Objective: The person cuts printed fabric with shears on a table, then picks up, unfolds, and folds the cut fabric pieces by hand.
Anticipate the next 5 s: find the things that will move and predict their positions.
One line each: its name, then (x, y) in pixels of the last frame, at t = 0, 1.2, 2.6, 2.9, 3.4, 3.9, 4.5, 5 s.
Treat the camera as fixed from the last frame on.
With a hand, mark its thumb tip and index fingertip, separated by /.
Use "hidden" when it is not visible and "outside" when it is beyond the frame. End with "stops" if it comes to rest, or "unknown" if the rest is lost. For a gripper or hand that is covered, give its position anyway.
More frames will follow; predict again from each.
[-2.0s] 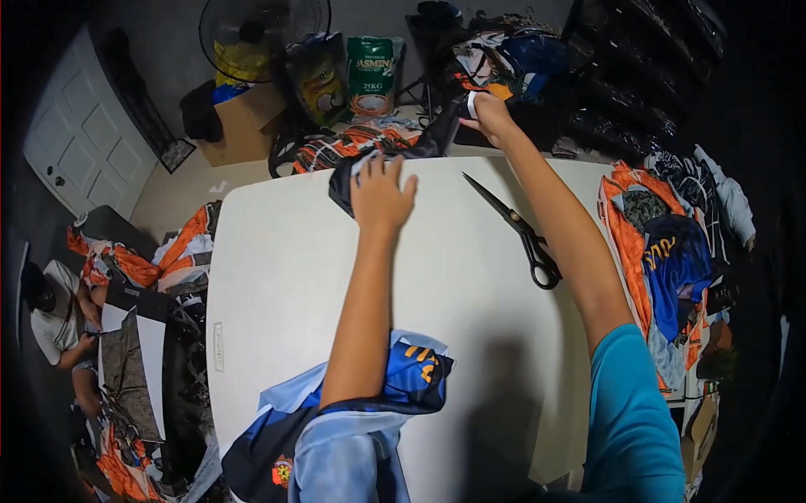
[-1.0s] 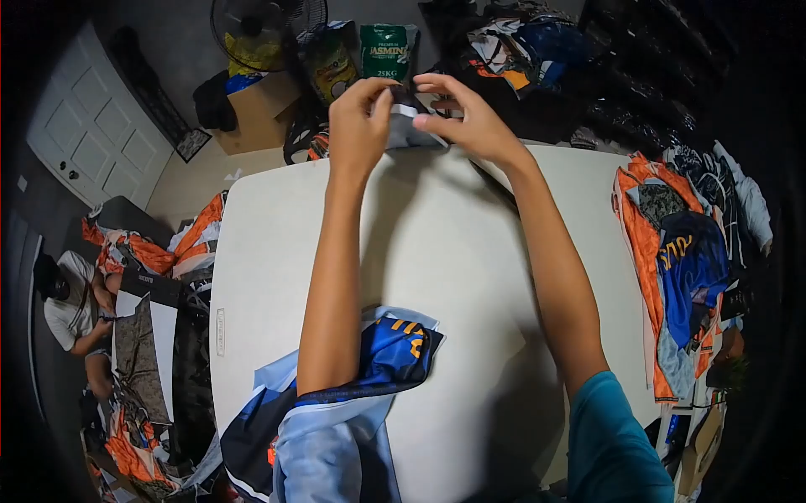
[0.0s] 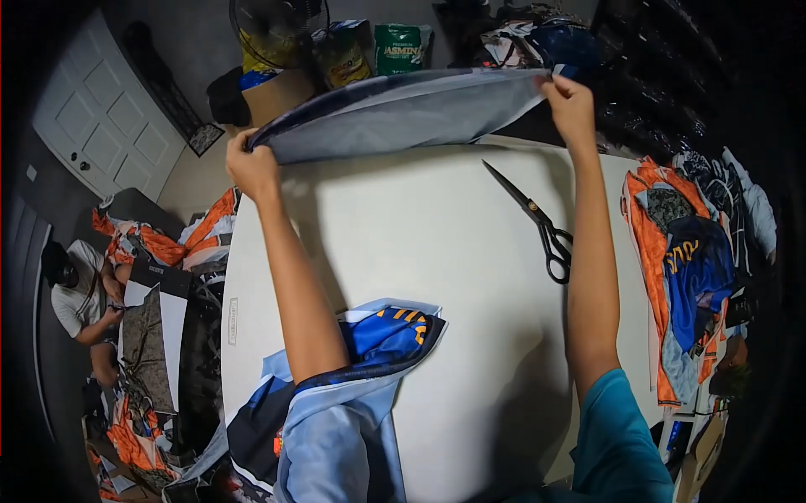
dark gray camouflage fabric piece: (401, 116) (571, 195) (562, 190) (558, 193) (556, 191) (548, 204) (538, 199) (512, 196)
left hand: (253, 147)/(257, 132) (441, 189)/(458, 163) (513, 192)/(511, 179) (487, 188)/(482, 175) (448, 172)/(439, 158) (424, 161)/(416, 141) (394, 171)/(377, 155) (372, 166)/(361, 164)
right hand: (544, 83)/(535, 78) (612, 264)/(609, 249) (628, 272)/(628, 261) (629, 270)/(628, 259) (634, 270)/(632, 258) (631, 269)/(628, 257) (629, 269)/(626, 257) (624, 268)/(620, 259)

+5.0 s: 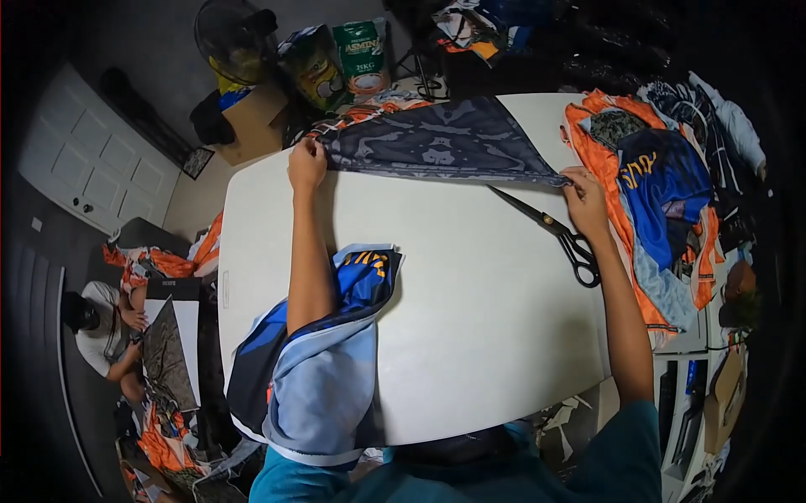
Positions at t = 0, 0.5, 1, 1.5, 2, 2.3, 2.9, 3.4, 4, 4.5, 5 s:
dark gray camouflage fabric piece: (435, 142) (348, 127) (217, 159) (298, 197) (231, 140) (122, 222) (196, 216) (328, 109) (354, 117) (433, 131) (347, 138)
left hand: (320, 147)/(312, 148) (179, 125)/(182, 117) (81, 269)/(76, 264) (244, 178)/(248, 173) (140, 166)/(132, 164) (54, 343)/(46, 348) (87, 268)/(82, 264) (218, 134)/(213, 126) (285, 154)/(288, 150) (379, 152)/(390, 148) (243, 155)/(241, 147)
right hand: (567, 187)/(561, 180) (566, 111)/(554, 93) outside (342, 162)/(335, 154) (314, 59)/(324, 26) (247, 89)/(254, 38) (279, 94)/(288, 58) (435, 55)/(444, 24) (452, 91)/(446, 92) (551, 109)/(544, 99) (466, 112)/(454, 109)

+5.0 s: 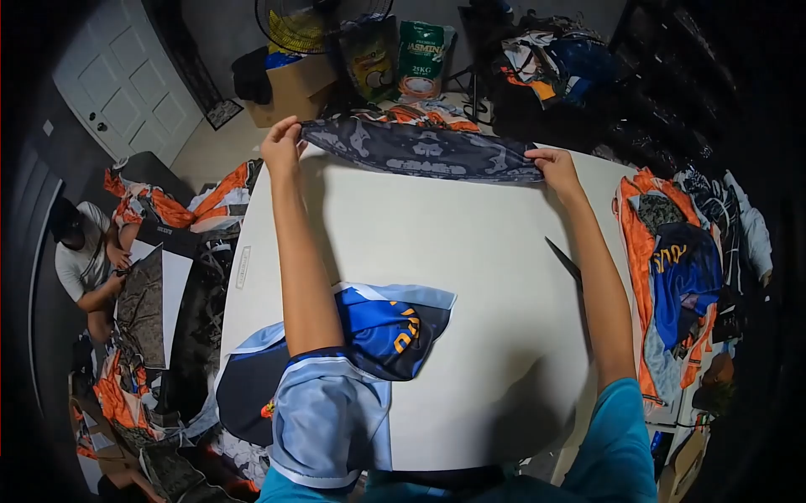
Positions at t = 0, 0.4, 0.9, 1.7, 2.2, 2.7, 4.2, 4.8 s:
dark gray camouflage fabric piece: (418, 151) (435, 176) (461, 177) (498, 197) (554, 313) (623, 364) (604, 300) (607, 299)
left hand: (295, 130)/(295, 119) (294, 170)/(307, 157) (376, 165)/(357, 147) (356, 217)/(354, 218) (487, 212)/(488, 171) (619, 292)/(611, 273) (607, 60)/(618, 105) (641, 88)/(623, 110)
right hand: (541, 164)/(529, 157) (567, 200)/(557, 195) (584, 218)/(580, 210) (646, 196)/(647, 181) (669, 359)/(669, 347) (709, 266)/(708, 255) (630, 124)/(635, 82) (630, 141)/(632, 121)

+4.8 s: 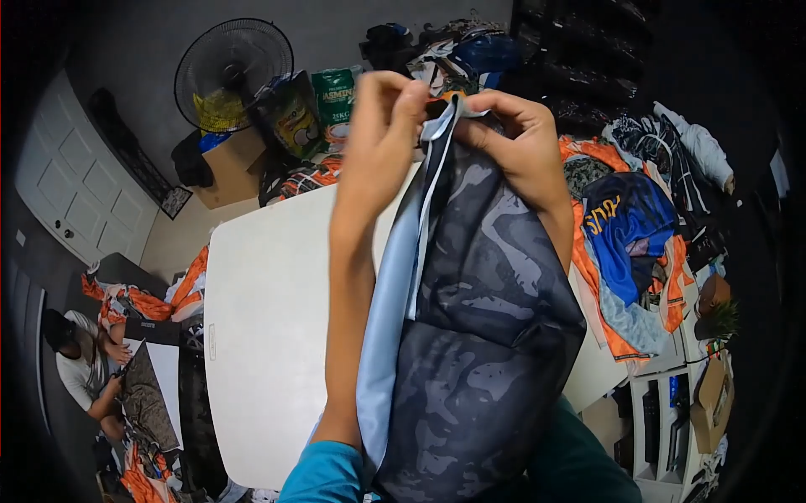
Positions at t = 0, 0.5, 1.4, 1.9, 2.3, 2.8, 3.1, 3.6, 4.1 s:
dark gray camouflage fabric piece: (472, 308) (474, 299) (458, 321) (441, 314) (452, 305) (455, 309) (467, 296) (465, 222) (458, 196)
left hand: (419, 84)/(436, 109) (414, 103)/(423, 97) (423, 142)/(425, 133) (415, 122)/(420, 110) (430, 129)/(430, 126) (436, 124)/(436, 121) (454, 131)/(451, 126) (400, 138)/(385, 121) (461, 135)/(453, 128)
right hand: (453, 137)/(450, 115) (469, 131)/(466, 114) (439, 157)/(431, 148) (432, 162)/(422, 154) (448, 129)/(441, 116) (453, 119)/(444, 107) (475, 89)/(470, 80) outside outside

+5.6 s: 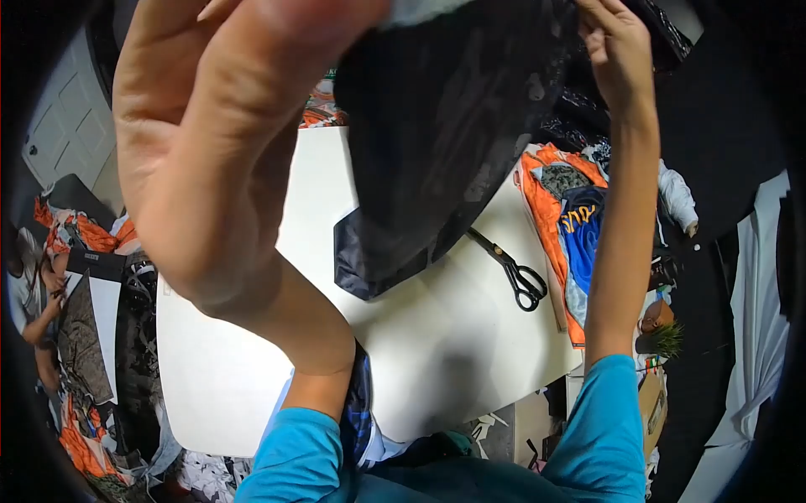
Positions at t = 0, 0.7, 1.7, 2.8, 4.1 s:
dark gray camouflage fabric piece: (441, 132) (633, 82) (447, 98) (446, 110) (401, 220)
left hand: (285, 81)/outside (659, 246)/(698, 228) (304, 2)/(333, 6) outside (327, 135)/(330, 131)
right hand: (617, 51)/(611, 42) (635, 171)/(623, 147) (611, 11)/(602, 5) (621, 43)/(611, 32) (352, 370)/(347, 362)

